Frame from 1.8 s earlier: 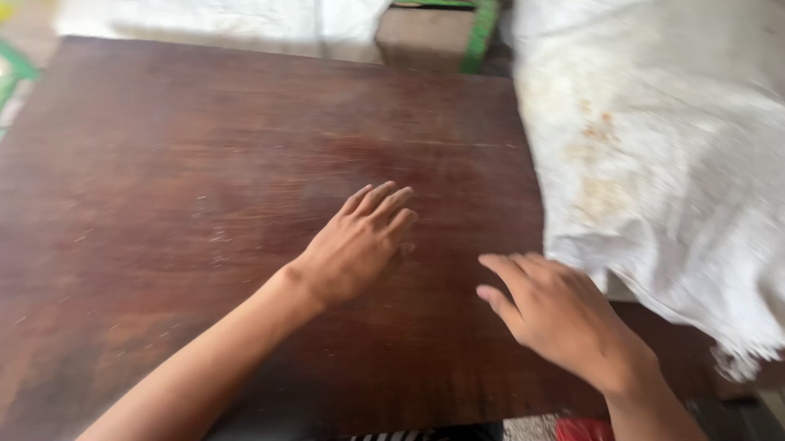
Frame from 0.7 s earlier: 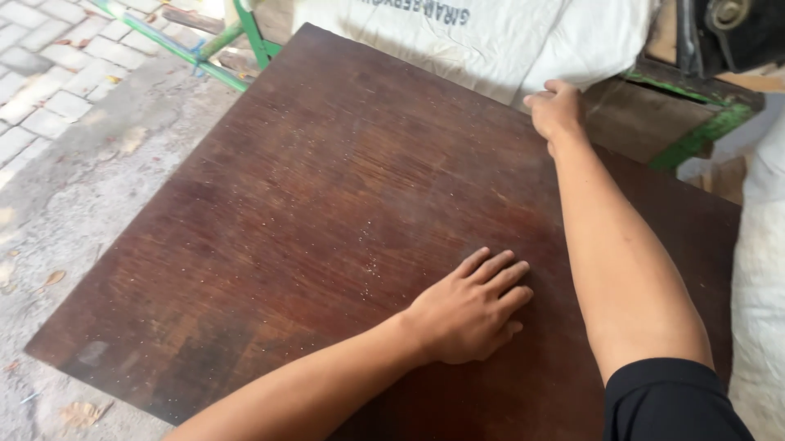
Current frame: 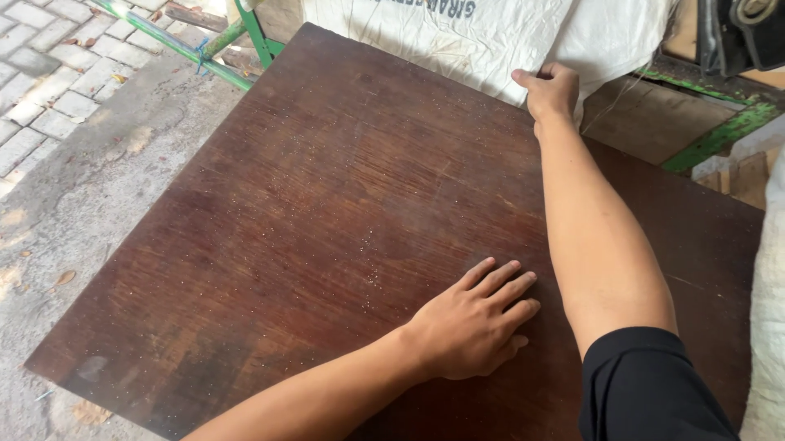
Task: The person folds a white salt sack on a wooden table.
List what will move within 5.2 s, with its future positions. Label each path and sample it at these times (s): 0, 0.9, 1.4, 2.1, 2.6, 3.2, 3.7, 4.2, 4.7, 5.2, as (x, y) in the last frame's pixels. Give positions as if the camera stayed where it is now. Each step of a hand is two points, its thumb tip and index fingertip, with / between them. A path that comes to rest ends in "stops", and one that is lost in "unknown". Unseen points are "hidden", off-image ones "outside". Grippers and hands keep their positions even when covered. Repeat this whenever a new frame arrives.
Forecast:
white printed salt sack: (478, 34) (492, 80) (528, 331) outside outside outside outside outside outside outside
left hand: (523, 344)/(533, 300) (523, 354)/(534, 307) (536, 337)/(497, 221) (493, 343)/(559, 313) (500, 343)/(546, 325) (488, 321)/(534, 293) (485, 308)/(523, 279) (482, 303)/(520, 275) (488, 290)/(507, 218) (422, 229)/(487, 183)
right hand: (512, 76)/(524, 77) (589, 82)/(579, 97) (580, 242)/(561, 246) (650, 336)/(638, 301) (588, 341)/(591, 314) (588, 342)/(600, 344) (576, 348)/(594, 355) (558, 349)/(566, 312) (572, 352)/(582, 323) (547, 392)/(554, 383)

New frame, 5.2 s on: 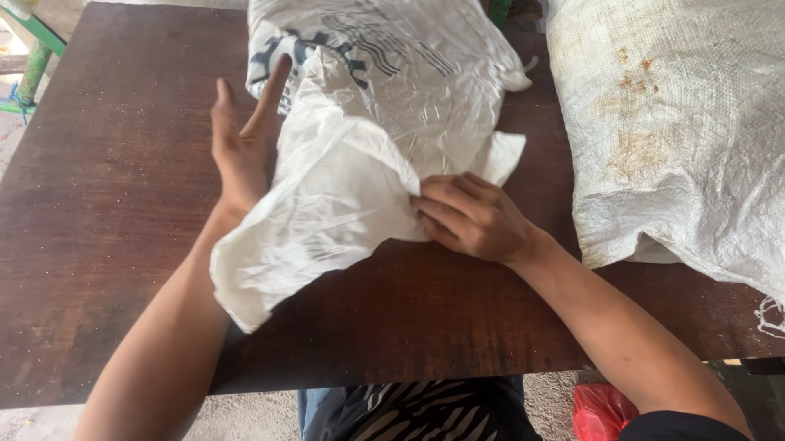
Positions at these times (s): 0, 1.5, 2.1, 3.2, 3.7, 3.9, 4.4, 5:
white printed salt sack: (374, 123) (401, 130) (392, 131) (433, 135) (392, 103) (369, 121) (359, 129) (336, 144)
rust-stained white woven sack: (669, 123) (686, 116) (689, 126) (673, 127) stops
left hand: (218, 85)/(290, 55) (345, 163)/(366, 134) (334, 151)/(355, 130) (393, 166)/(389, 161) (308, 120)/(301, 117) (222, 100)/(217, 96) (123, 73)/(113, 85) (24, 68)/(41, 72)
right hand: (419, 216)/(417, 203) (614, 100)/(632, 68) (597, 114)/(587, 110) (444, 203)/(440, 182) (511, 136)/(521, 139) (517, 146)/(521, 140) (461, 233)/(447, 211) (432, 223)/(432, 172)

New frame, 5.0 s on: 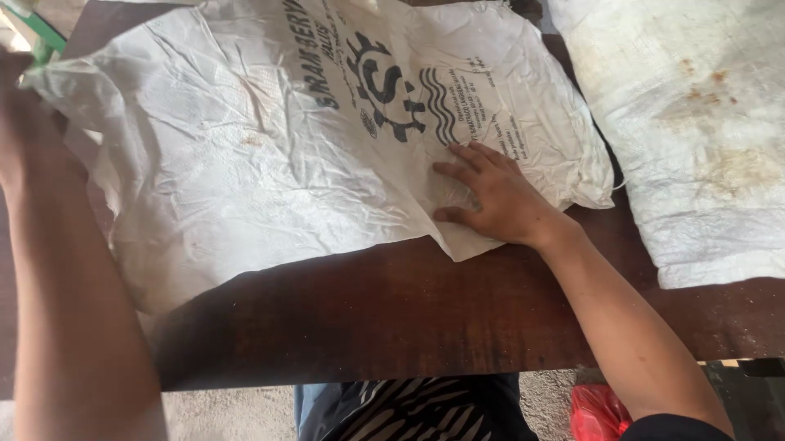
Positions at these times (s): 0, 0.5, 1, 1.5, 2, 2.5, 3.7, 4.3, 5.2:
white printed salt sack: (337, 135) (324, 144) (321, 149) (328, 156) (324, 153) (324, 153) (319, 156) (329, 161) (321, 164)
left hand: (16, 53)/(34, 58) (51, 71)/(48, 71) unknown
right hand: (435, 217)/(436, 164) (437, 216)/(444, 170) (437, 206)/(445, 186) (438, 205)/(444, 183) (434, 208)/(439, 186) (418, 228)/(410, 202) (418, 229)/(406, 210) stops

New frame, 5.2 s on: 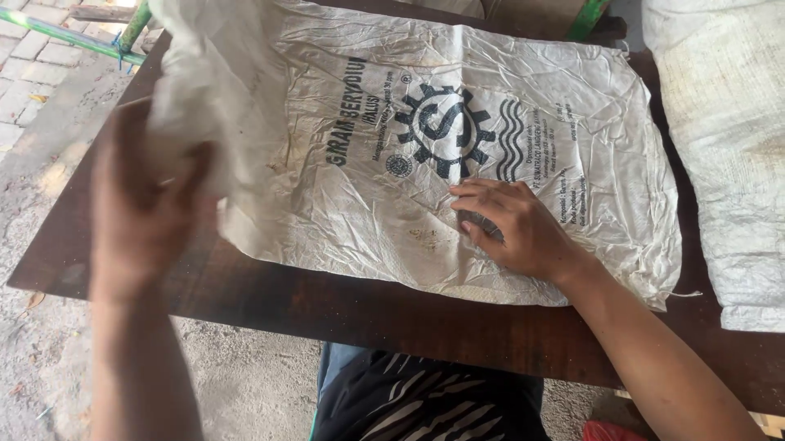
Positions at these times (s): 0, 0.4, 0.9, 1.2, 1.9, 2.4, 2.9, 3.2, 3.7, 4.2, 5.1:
white printed salt sack: (392, 153) (488, 149) (534, 148) (556, 147) (521, 164) (487, 160) (490, 156) (489, 151) (489, 140) (496, 141) (495, 112)
left hand: (204, 147)/(171, 114) (497, 156)/(516, 82) (656, 225)/(698, 166) (607, 263)/(677, 177) (367, 244)/(415, 203) (424, 291)/(434, 237) (448, 166)/(442, 117) (442, 144)/(432, 118) (399, 107)/(387, 73) (360, 108)/(328, 95) (368, 109)/(332, 82)
right hand: (466, 228)/(457, 209) (469, 225)/(464, 200) (667, 132)/(632, 119) (669, 148)/(672, 112) (617, 204)/(621, 197) (591, 176)/(602, 159) (528, 187)/(533, 167) (506, 206)/(517, 172) (584, 169)/(598, 139) (611, 173)/(656, 160) (561, 164)/(577, 134)

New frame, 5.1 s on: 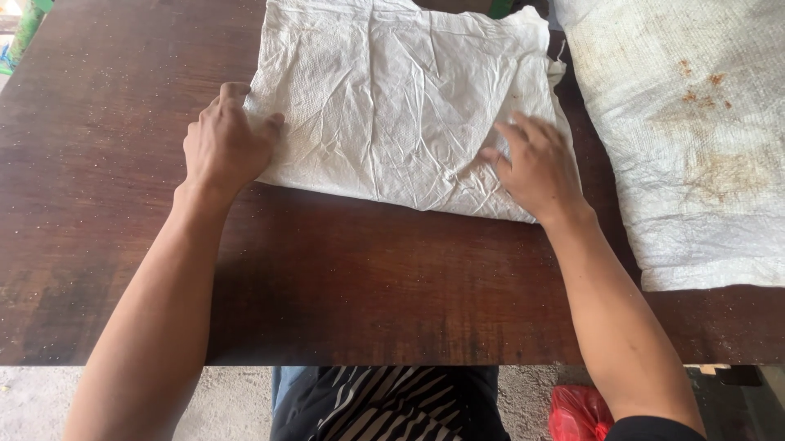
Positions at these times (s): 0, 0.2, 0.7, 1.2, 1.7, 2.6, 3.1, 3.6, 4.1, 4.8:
white printed salt sack: (411, 110) (411, 109) (411, 108) (414, 107) (417, 105) (404, 81) (402, 90) (400, 93) (408, 112) (408, 126)
left hand: (277, 118)/(235, 92) (279, 119)/(234, 91) (267, 95)/(265, 76) (271, 113)/(267, 106) (282, 115)/(270, 108) (279, 110)/(256, 98) (285, 143)/(285, 134) (289, 128)/(280, 116) (285, 126)/(262, 87) (296, 131)/(262, 77)
right hand: (482, 156)/(495, 125) (474, 145)/(483, 126) (423, 197)/(423, 168) (459, 174)/(472, 141) (434, 198)/(432, 166) (463, 174)/(452, 150) (439, 184)/(424, 161) (430, 194)/(429, 176) (407, 210)/(412, 214) (393, 236)/(396, 229)

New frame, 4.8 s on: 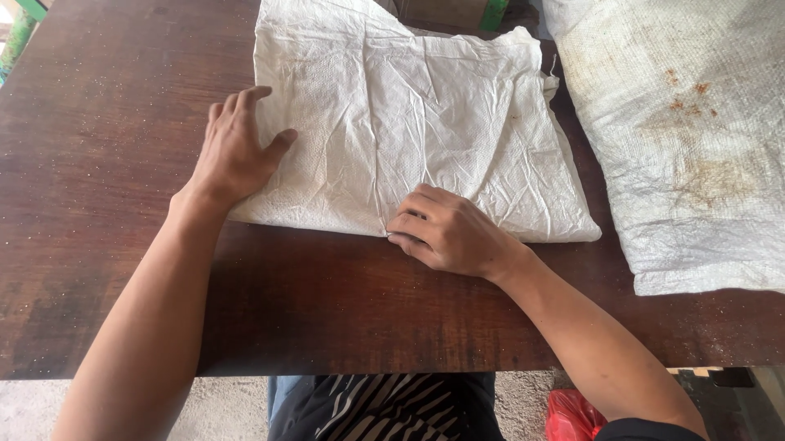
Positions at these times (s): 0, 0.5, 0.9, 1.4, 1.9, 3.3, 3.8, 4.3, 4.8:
white printed salt sack: (405, 132) (404, 132) (404, 133) (405, 132) (404, 129) (413, 124) (428, 134) (441, 136) (432, 134)
left hand: (294, 138)/(260, 85) (286, 125)/(259, 90) (265, 109)/(246, 78) (261, 121)/(243, 82) (265, 106)/(261, 99) (327, 151)/(331, 137) (365, 155)/(347, 84) (395, 185)/(395, 140) (394, 188)/(395, 151)
right hand: (391, 241)/(393, 235) (390, 244)/(392, 234) (391, 244)/(391, 233) (403, 216)/(405, 192) (407, 210)/(409, 173) (400, 206)/(408, 165) (395, 253)/(389, 184) (375, 257)/(374, 212) (415, 230)/(409, 199)

